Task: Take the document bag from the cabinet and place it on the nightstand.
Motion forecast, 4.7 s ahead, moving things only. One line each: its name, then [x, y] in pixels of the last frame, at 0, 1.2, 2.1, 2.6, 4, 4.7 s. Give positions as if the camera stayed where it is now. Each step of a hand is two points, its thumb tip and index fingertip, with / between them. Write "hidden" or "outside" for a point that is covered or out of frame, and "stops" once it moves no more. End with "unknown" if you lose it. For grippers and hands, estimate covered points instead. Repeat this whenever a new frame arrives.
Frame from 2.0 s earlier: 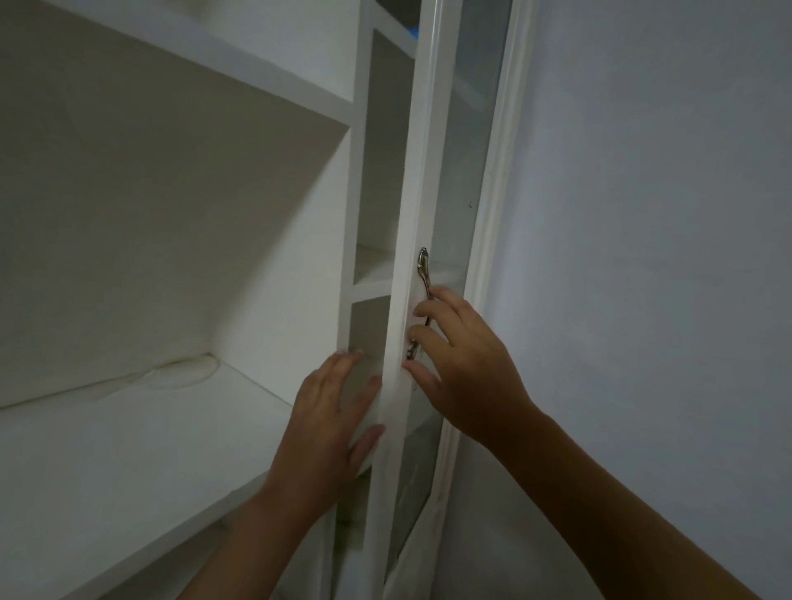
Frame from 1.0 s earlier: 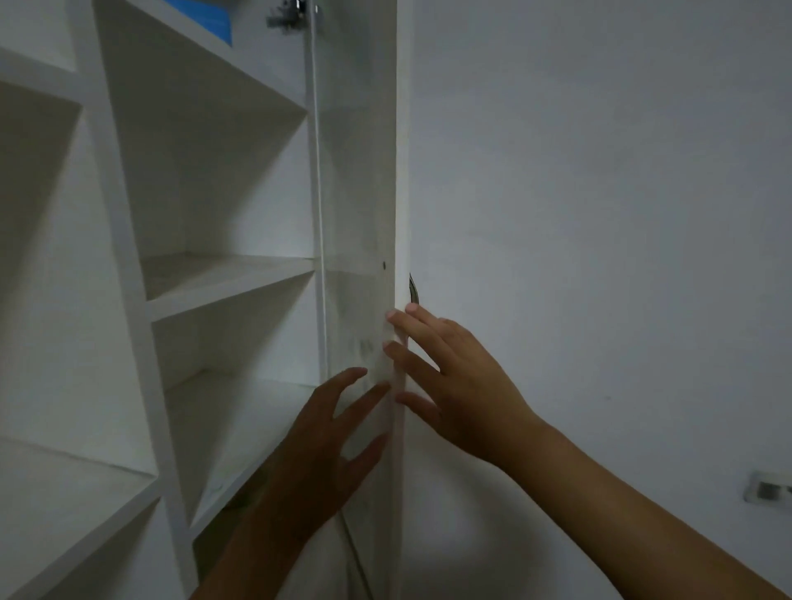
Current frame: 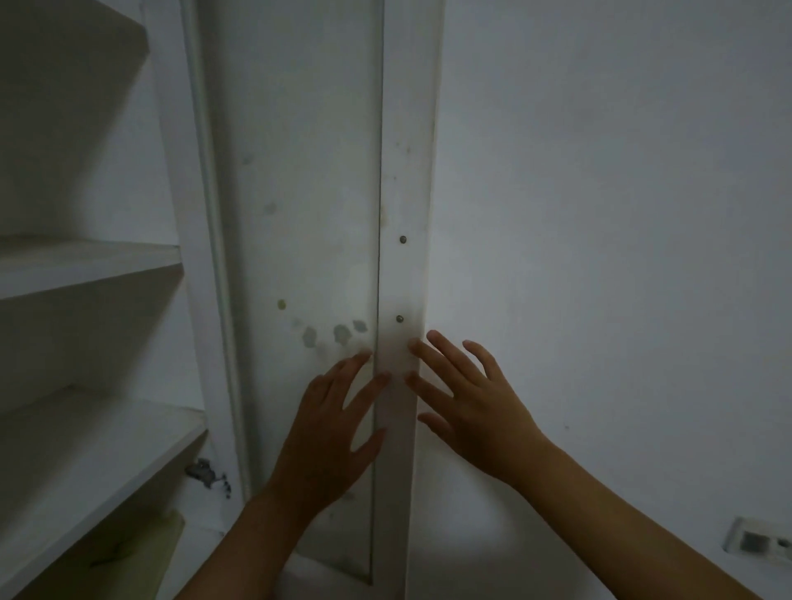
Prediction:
white glass-paned cabinet door: [309, 229] [295, 443] stops
pale yellow document bag: [118, 559] [118, 559] [96, 587] outside outside outside
left hand: [387, 428]/[381, 372] outside outside outside outside outside
right hand: [422, 413]/[413, 373] outside/[243, 564] outside outside outside outside

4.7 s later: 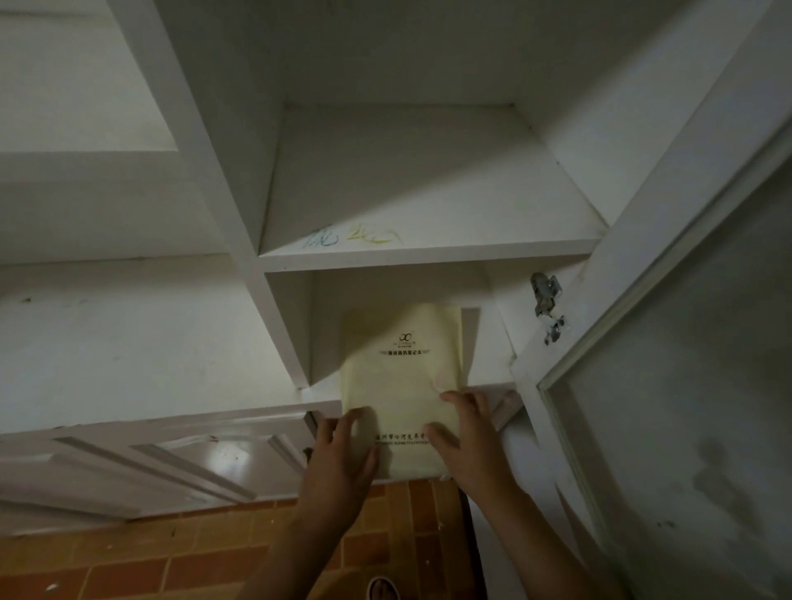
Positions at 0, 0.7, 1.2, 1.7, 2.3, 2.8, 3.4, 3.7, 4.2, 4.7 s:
pale yellow document bag: [402, 386] [388, 409] [318, 493] outside hidden hidden hidden hidden hidden hidden
left hand: [380, 445]/[362, 408] [363, 456]/[349, 420] [294, 553]/[269, 509] outside unknown
right hand: [427, 424]/[441, 394] [399, 453]/[417, 403] [341, 535]/[357, 470] outside unknown

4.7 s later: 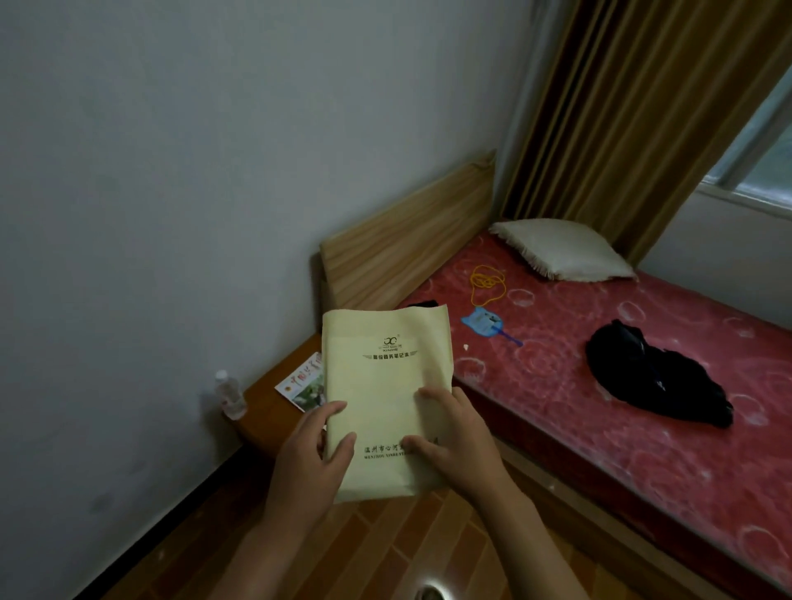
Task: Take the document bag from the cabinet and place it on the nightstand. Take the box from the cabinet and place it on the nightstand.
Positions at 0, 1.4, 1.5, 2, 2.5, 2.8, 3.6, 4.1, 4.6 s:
pale yellow document bag: [387, 398] [323, 410] [322, 416] [331, 428] [331, 425] [331, 422] stops
left hand: [351, 435]/[347, 404] [317, 385]/[308, 376] [316, 393]/[307, 383] [328, 414]/[320, 405] [328, 418]/[321, 410] [336, 419]/[328, 405] [343, 429]/[334, 408] [329, 390]/[317, 377] [358, 327]/[345, 313]
right hand: [403, 436]/[419, 391] [340, 371]/[334, 353] [338, 378]/[332, 360] [344, 395]/[335, 380] [347, 395]/[339, 379] [356, 403]/[344, 384] [359, 403]/[343, 385] [359, 374]/[351, 357] [399, 328]/[395, 305]

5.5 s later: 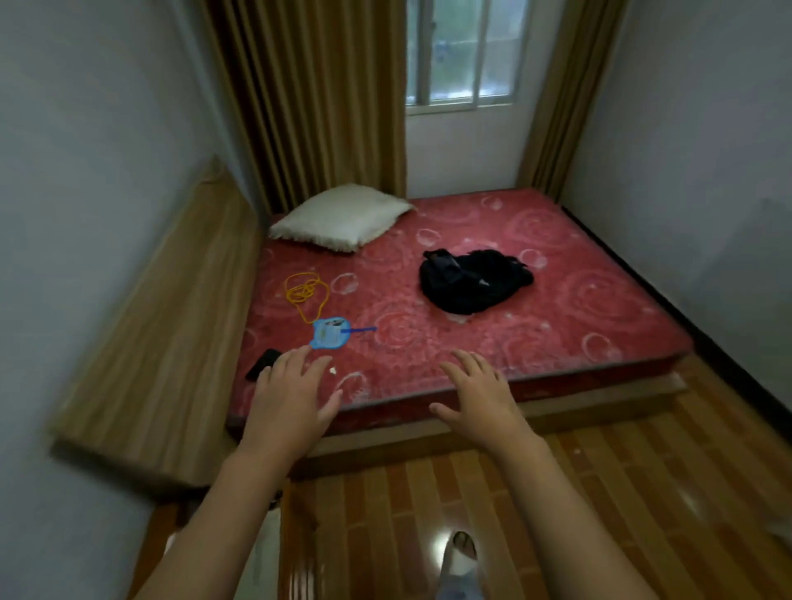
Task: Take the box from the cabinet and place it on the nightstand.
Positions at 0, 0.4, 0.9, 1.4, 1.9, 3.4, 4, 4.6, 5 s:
left hand: [339, 393]/[325, 367] [564, 443]/[545, 393] outside unknown
right hand: [429, 401]/[442, 357] [684, 497]/[716, 447] outside unknown

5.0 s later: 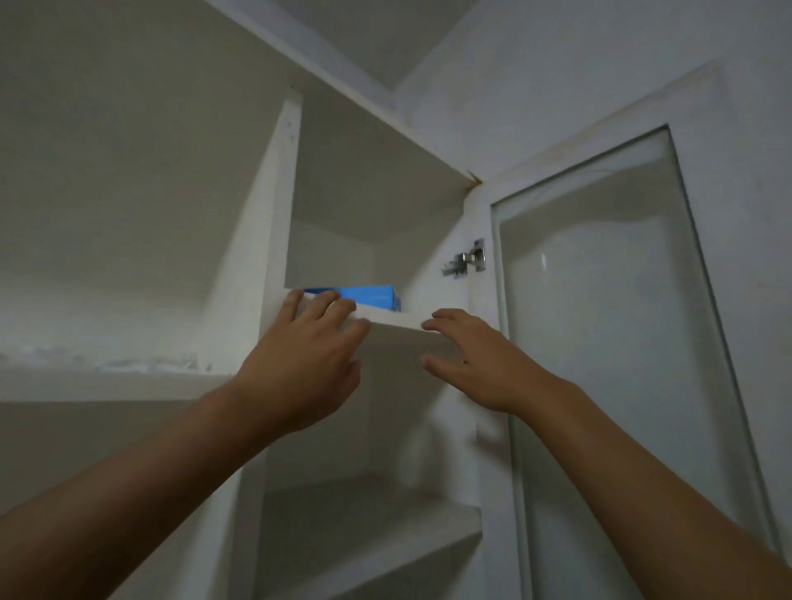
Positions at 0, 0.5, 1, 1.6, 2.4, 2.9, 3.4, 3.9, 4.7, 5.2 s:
blue and white Anker box: [356, 297] [361, 294] [362, 293] [381, 295] [389, 296] [443, 362] [500, 561] outside hidden hidden
left hand: [354, 364]/[358, 331] [346, 317]/[334, 302] [342, 320]/[332, 303] [346, 316]/[336, 305] [347, 343]/[341, 319] [346, 409]/[344, 379] outside/[353, 583] outside unknown
right hand: [422, 357]/[423, 324] [375, 290]/[377, 280] [369, 289]/[386, 308] [380, 293]/[412, 306] [414, 323]/[422, 287] [479, 403]/[482, 343] outside/[527, 517] outside unknown

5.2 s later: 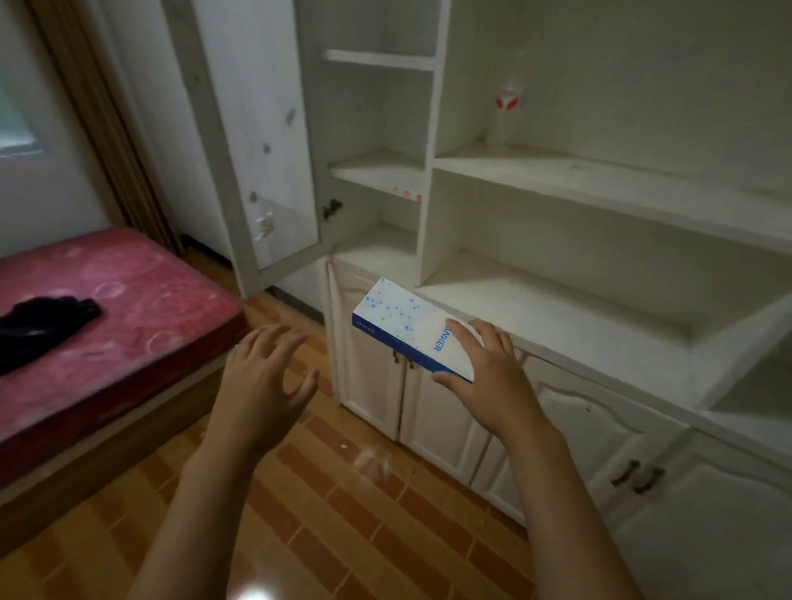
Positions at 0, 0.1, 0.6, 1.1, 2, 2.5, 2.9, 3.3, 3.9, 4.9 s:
blue and white Anker box: [415, 330] [360, 333] [124, 357] outside outside outside hidden outside outside outside
left hand: [317, 370]/[307, 333] [260, 380]/[248, 347] outside outside outside unknown
right hand: [435, 369]/[456, 315] [383, 368]/[398, 314] [170, 382]/[166, 328] [41, 374]/[20, 334] outside outside outside outside outside outside

